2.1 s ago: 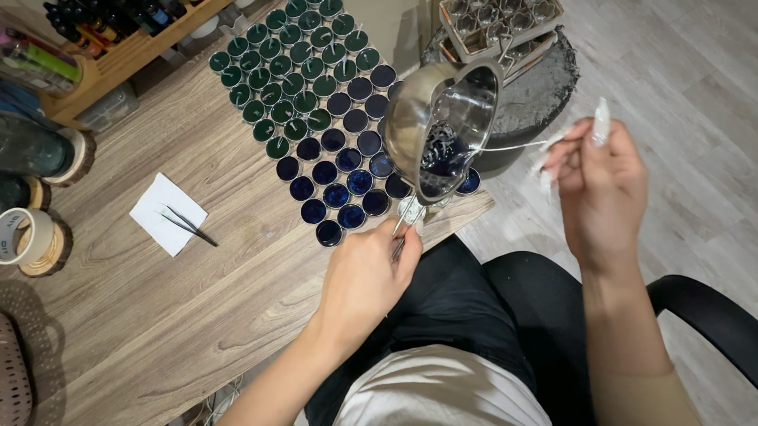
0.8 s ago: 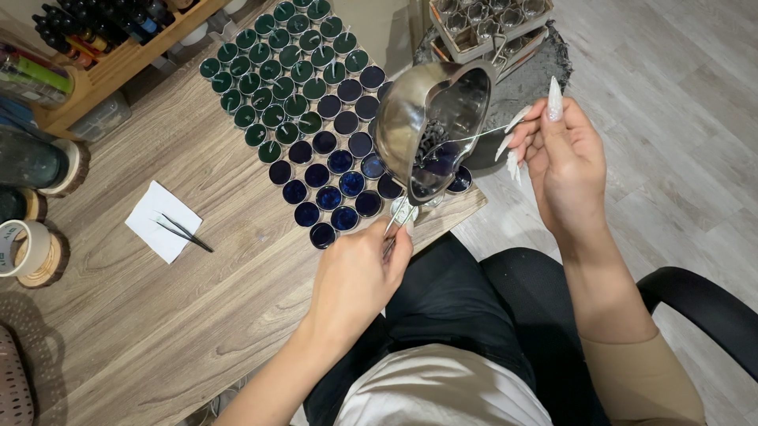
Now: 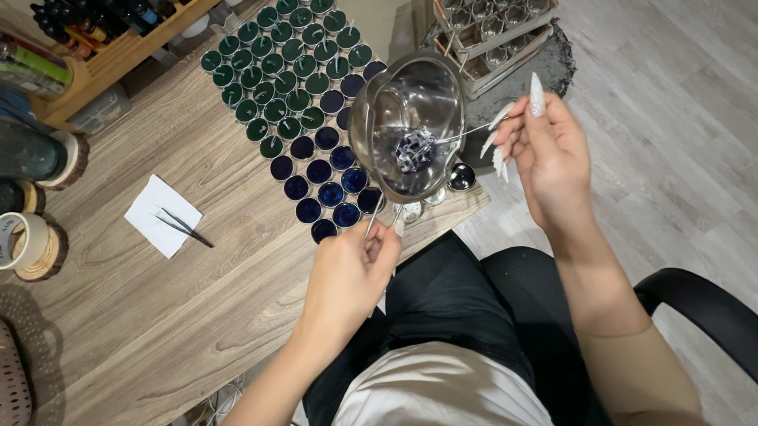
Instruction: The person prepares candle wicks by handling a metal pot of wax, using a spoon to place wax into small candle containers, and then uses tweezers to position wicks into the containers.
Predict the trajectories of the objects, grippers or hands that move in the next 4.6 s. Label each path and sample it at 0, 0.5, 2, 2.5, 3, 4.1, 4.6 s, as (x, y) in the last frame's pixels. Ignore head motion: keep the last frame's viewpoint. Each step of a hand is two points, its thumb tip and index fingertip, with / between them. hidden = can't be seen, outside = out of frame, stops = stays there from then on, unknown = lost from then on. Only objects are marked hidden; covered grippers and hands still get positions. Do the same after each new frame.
steel melting pot with wire handle: (409, 128) (394, 143) (403, 144) (404, 144) (405, 142) (383, 144) (360, 152)
long metal spoon: (471, 131) (449, 140) (458, 143) (460, 142) (463, 140) (449, 147) (491, 128)
left hand: (395, 232)/(387, 248) (380, 246)/(370, 253) (379, 243)/(363, 240) (378, 244)/(362, 245) (378, 244)/(361, 255) (378, 247)/(372, 262) (363, 253)/(365, 273)
right hand: (536, 104)/(514, 114) (508, 110)/(490, 121) (519, 121)/(498, 128) (518, 120)/(497, 127) (520, 119)/(498, 125) (515, 117)/(492, 127) (580, 108)/(553, 115)

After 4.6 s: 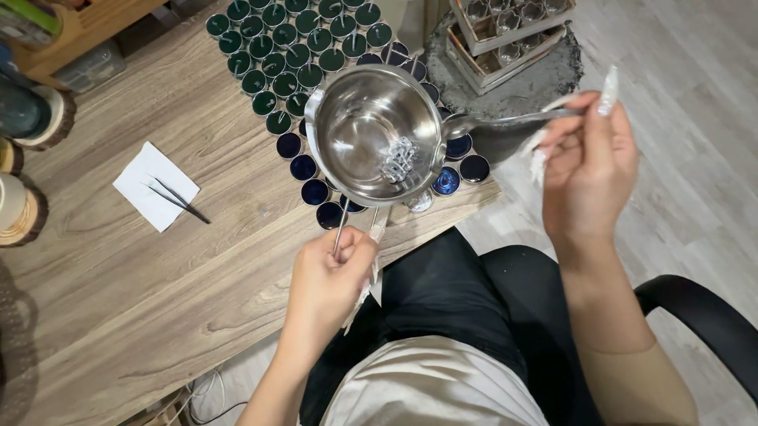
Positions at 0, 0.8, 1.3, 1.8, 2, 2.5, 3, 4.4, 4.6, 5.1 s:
steel melting pot with wire handle: (374, 136) (181, 170) (183, 175) (188, 174) (189, 174) (187, 171) (183, 172) (164, 190) (159, 194) (164, 203)
long metal spoon: (509, 121) (542, 152) (540, 158) (526, 160) (528, 162) (529, 167) (516, 165) (486, 147) (482, 149) (388, 195)
left hand: (372, 241)/(372, 261) (230, 260)/(243, 278) (230, 260)/(241, 285) (235, 259)/(246, 282) (235, 258)/(248, 280) (233, 257)/(246, 279) (229, 255)/(242, 286) (216, 275)/(229, 294) (213, 279)/(226, 299) (215, 289)/(231, 312)
right hand: (603, 106)/(576, 111) (620, 152)/(593, 162) (606, 152)/(588, 161) (582, 154)/(567, 162) (584, 154)/(565, 164) (593, 159)/(574, 162) (582, 154)/(563, 159) (543, 143)/(531, 151) (541, 145)/(528, 151) (430, 183)/(425, 183)

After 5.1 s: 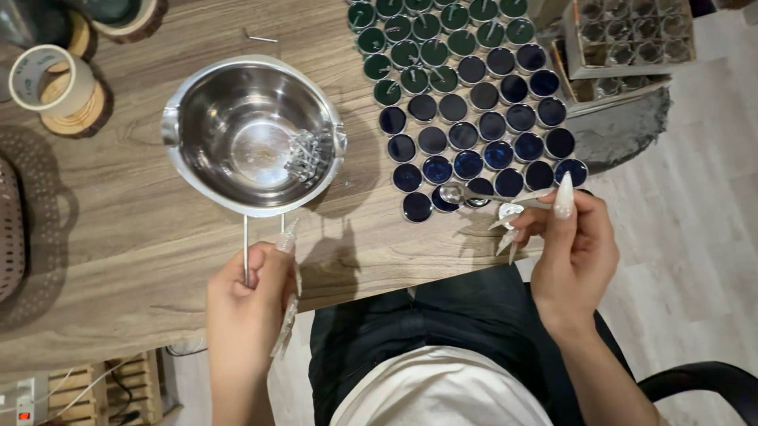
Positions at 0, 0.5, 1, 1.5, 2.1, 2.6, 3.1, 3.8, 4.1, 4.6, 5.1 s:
steel melting pot with wire handle: (253, 136) (249, 146) (246, 146) (248, 148) (248, 148) (250, 145) (258, 143) (265, 128) (284, 119) (297, 114) (312, 121)
long metal spoon: (499, 200) (464, 207) (464, 207) (461, 209) (460, 212) (465, 209) (480, 200) (587, 195) (624, 213) (623, 224) (629, 231)
left hand: (283, 247)/(294, 277) (283, 254)/(289, 283) (280, 253)/(286, 283) (281, 252)/(290, 281) (280, 253)/(288, 282) (283, 249)/(290, 280) (287, 251)/(295, 280) (290, 238)/(298, 258) (303, 232)/(309, 255) (310, 226)/(314, 252) (322, 229)/(324, 264)
right hand: (561, 204)/(548, 201) (522, 213)/(512, 207) (526, 215)/(516, 208) (519, 221)/(513, 212) (522, 211)/(511, 211) (540, 200)/(522, 205) (557, 192)/(537, 198) (669, 205)/(642, 207) (707, 229)/(674, 232) (680, 258)/(667, 259) (687, 272)/(676, 272)

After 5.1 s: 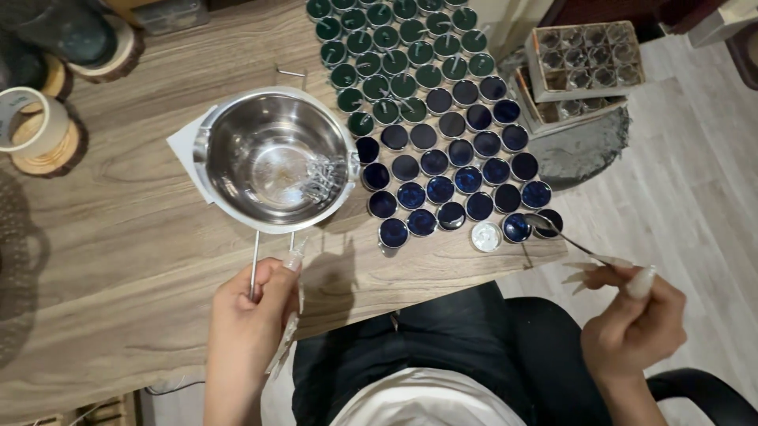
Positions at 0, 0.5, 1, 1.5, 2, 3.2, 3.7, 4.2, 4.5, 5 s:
steel melting pot with wire handle: (276, 160) (208, 182) (49, 252) (37, 286) (54, 283) (72, 278) (68, 283) (81, 274) (87, 269) (92, 266)
long metal spoon: (578, 246) (579, 236) (355, 177) (184, 201) (195, 222) (187, 223) (187, 223) (225, 274) (272, 303) (296, 313)
black tweezers: hidden hidden (239, 189) (239, 189) (239, 189) (239, 189) (239, 189) (268, 240) (319, 275) (351, 286)
white paper napkin: (186, 146) (186, 146) (186, 146) (186, 146) (186, 146) (186, 146) (205, 166) (249, 207) (306, 240) (332, 255)
left hand: (292, 263)/(296, 298) (243, 283)/(256, 316) (140, 347)/(163, 369) (129, 371)/(154, 380) (134, 367)/(159, 380) (148, 362)/(168, 377) (141, 368)/(162, 384) (151, 363)/(171, 379) stops
right hand: (638, 279)/(630, 279) (659, 264)/(638, 266) (439, 180)/(424, 174) (261, 187)/(255, 187) (250, 239)/(258, 217) (275, 194)/(283, 190) (255, 185)/(260, 184) (290, 237)/(291, 234) (342, 282)/(343, 280) (380, 290)/(372, 295)

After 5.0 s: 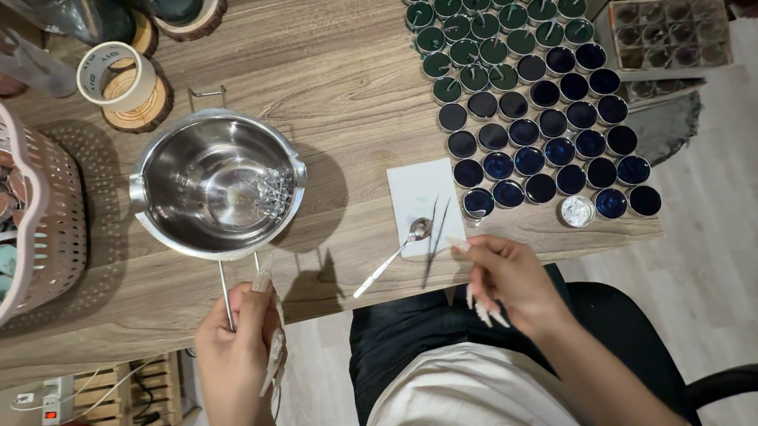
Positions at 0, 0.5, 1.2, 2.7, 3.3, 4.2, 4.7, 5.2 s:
steel melting pot with wire handle: (217, 186) (213, 185) (218, 187) (228, 177) (230, 176) (232, 179) (227, 180) (221, 182)
black tweezers: (434, 244) (448, 253) (451, 242) (501, 251) (514, 241) (495, 235) (466, 233) (441, 238)
white paper napkin: (426, 207) (431, 211) (428, 212) (428, 212) (426, 212) (410, 210) (400, 213) (399, 217)
right hand: (466, 249)/(455, 254) (494, 249)/(488, 254) (462, 288)/(474, 251) (511, 260)/(511, 248) (527, 250)/(526, 240) (511, 248)/(510, 239) (485, 258)/(485, 243) (459, 264)/(461, 252)

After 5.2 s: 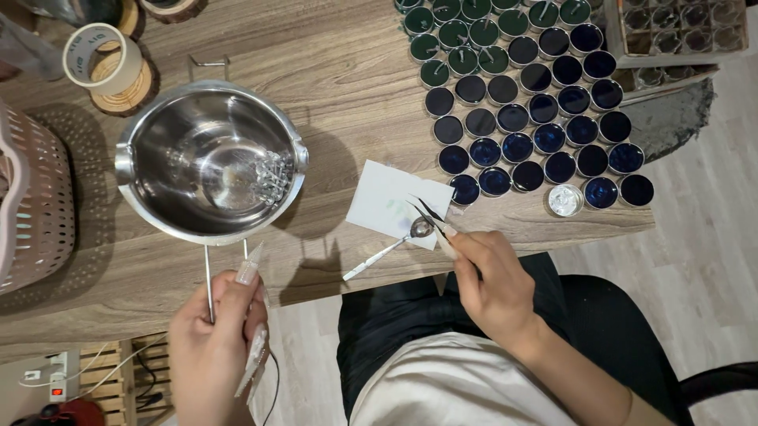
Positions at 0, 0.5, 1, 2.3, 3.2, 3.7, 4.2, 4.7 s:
steel melting pot with wire handle: (211, 164) (195, 167) (198, 171) (188, 178) (193, 180) stops
black tweezers: (437, 224) (512, 232) (495, 221) (464, 252) (488, 221) (432, 221) (415, 227) (413, 206)
white paper napkin: (398, 204) (398, 204) (398, 204) (398, 204) (398, 204) (374, 220) (371, 218) (378, 187)
left hand: (248, 276)/(262, 292) (237, 277)/(252, 298) (240, 280)/(256, 296) (230, 284)/(246, 299) (232, 285)/(248, 300) (239, 288)/(253, 303) (236, 280)/(251, 307) (238, 281)/(253, 303)
right hand: (455, 250)/(457, 237) (526, 238)/(527, 235) (507, 227)/(508, 222) (464, 264)/(469, 248) (496, 223)/(495, 218) (449, 227)/(445, 217) (428, 232)/(427, 225) (425, 214)/(423, 203)

